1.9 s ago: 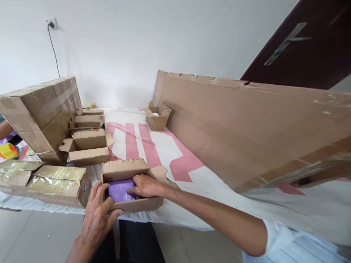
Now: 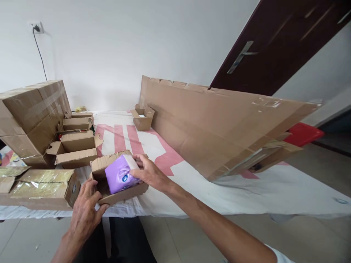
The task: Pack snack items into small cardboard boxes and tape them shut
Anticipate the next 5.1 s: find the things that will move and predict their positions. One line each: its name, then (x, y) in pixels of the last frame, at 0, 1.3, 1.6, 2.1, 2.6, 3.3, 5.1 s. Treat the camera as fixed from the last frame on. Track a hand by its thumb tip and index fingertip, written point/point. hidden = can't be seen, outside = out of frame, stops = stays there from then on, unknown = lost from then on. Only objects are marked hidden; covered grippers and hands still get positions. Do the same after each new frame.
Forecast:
purple soft packet: (121, 174) (97, 159) (105, 160) (95, 152) (99, 145) (100, 148) (152, 142)
left hand: (103, 201)/(100, 204) (96, 174)/(79, 145) (90, 166)/(94, 154) (90, 153)/(81, 149) (98, 156)/(95, 145) (100, 157)/(99, 147) (74, 158)/(77, 151)
right hand: (129, 173)/(129, 159) (111, 166)/(102, 146) (113, 149)/(106, 144) (105, 156)/(103, 145) (107, 141)/(107, 137) (107, 144)/(107, 140) (152, 145)/(155, 139)

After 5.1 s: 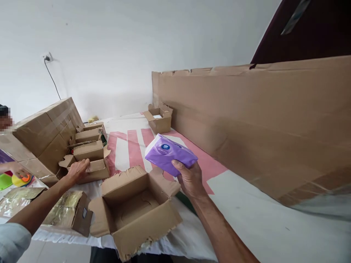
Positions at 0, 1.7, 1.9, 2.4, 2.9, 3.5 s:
purple soft packet: (170, 155) (173, 148) (146, 149) (112, 158) (93, 163) (96, 159)
open small cardboard box: (89, 161) (91, 145) stops
left hand: (86, 174)/(89, 167) (89, 159)/(92, 147) (93, 151)/(93, 138) (106, 167)/(110, 150) (89, 167)/(92, 159) (91, 161)/(95, 156)
right hand: (171, 159)/(175, 149) (173, 153)/(178, 141) (148, 155)/(154, 139) (111, 168)/(112, 145) (176, 166)/(178, 160) (166, 188)/(165, 179)

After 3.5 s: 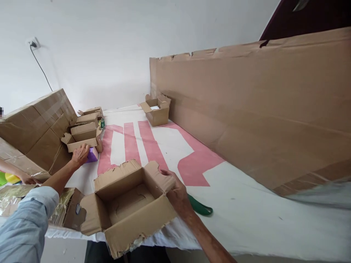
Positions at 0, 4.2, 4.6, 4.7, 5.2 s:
purple soft packet: (91, 154) (74, 168) stops
open small cardboard box with torn flaps: (132, 205) (116, 220) (116, 220) (116, 220) (124, 189)
left hand: (86, 156)/(89, 151) (221, 260)/(235, 256) outside outside/(187, 260) (117, 199)/(125, 194)

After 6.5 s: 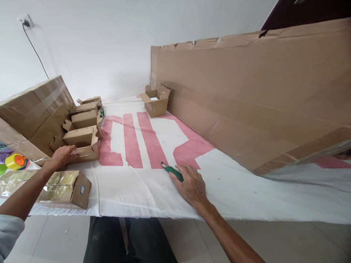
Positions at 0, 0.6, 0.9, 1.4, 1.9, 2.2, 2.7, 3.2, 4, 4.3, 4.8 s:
green utility knife: (174, 172) (182, 180) (182, 180) (182, 180) (177, 177) (176, 177) (176, 178) (174, 178) hidden hidden (167, 198)
small cardboard box with yellowish tape: (63, 188) (63, 188) (63, 188) (63, 188) (66, 189) (108, 186) (126, 188) stops
left hand: (75, 155)/(75, 152) (75, 153)/(75, 153) (76, 149)/(77, 149) (63, 170)/(64, 158) (64, 200)/(77, 172) (116, 199)/(117, 171) (90, 180)/(93, 176) (96, 188)/(99, 183) stops
right hand: (171, 172)/(173, 168) (96, 160)/(98, 155) (96, 155)/(98, 151) (147, 169)/(147, 168) (176, 180)/(178, 179) (177, 180)/(179, 180) (177, 181)/(180, 180) (177, 181)/(179, 177) (142, 176)/(141, 167) (142, 173)/(140, 168) (141, 171)/(140, 167)

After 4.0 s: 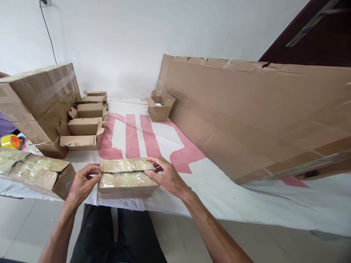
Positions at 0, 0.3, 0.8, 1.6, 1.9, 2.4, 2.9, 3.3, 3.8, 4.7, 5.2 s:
green utility knife: hidden hidden (185, 182) (185, 182) (185, 182) (185, 182) (185, 182) (185, 182) (171, 177) (117, 167) (115, 168)
small cardboard box with yellowish tape: (128, 178) (127, 177) (127, 177) (125, 176) (120, 176) (126, 186) (121, 183) (122, 179) (124, 180) stops
left hand: (103, 175)/(103, 172) (102, 173)/(103, 172) (102, 176)/(103, 171) (102, 176)/(104, 163) (102, 180)/(101, 166) (103, 178)/(102, 174) (95, 169)/(96, 166) (97, 182)/(97, 186) (99, 183)/(102, 173) (103, 188)/(109, 175) (102, 188)/(108, 173)
right hand: (146, 169)/(144, 161) (146, 166)/(144, 162) (146, 164)/(144, 161) (149, 164)/(147, 155) (145, 167)/(150, 155) (129, 161)/(125, 150) (142, 171)/(137, 169) (140, 150)/(133, 154) (172, 182)/(174, 178) (128, 165)/(133, 172) (126, 166)/(138, 173)

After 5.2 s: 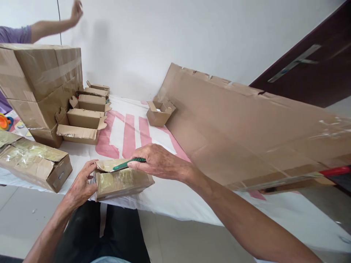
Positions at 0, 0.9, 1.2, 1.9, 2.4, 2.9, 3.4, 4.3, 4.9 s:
green utility knife: (130, 163) (155, 160) (161, 161) (194, 154) (199, 166) (199, 175) (183, 175) (190, 191) (190, 191)
small cardboard box with yellowish tape: (123, 179) (125, 178) (127, 177) (125, 175) (123, 171) (124, 172) (125, 175) (123, 173) (127, 175)
left hand: (100, 183)/(107, 168) (102, 180)/(107, 168) (104, 178)/(110, 166) (106, 175)/(106, 158) (107, 168)/(105, 152) (108, 169)/(106, 155) (110, 179)/(107, 148) (114, 171)/(111, 152) (110, 171)/(108, 152)
right hand: (130, 163)/(141, 171) (149, 160)/(158, 166) (151, 157)/(161, 163) (188, 153)/(187, 163) (186, 157)/(175, 173) (176, 165)/(165, 175) (169, 168)/(165, 174) (137, 171)/(139, 164) (155, 161)/(148, 165)

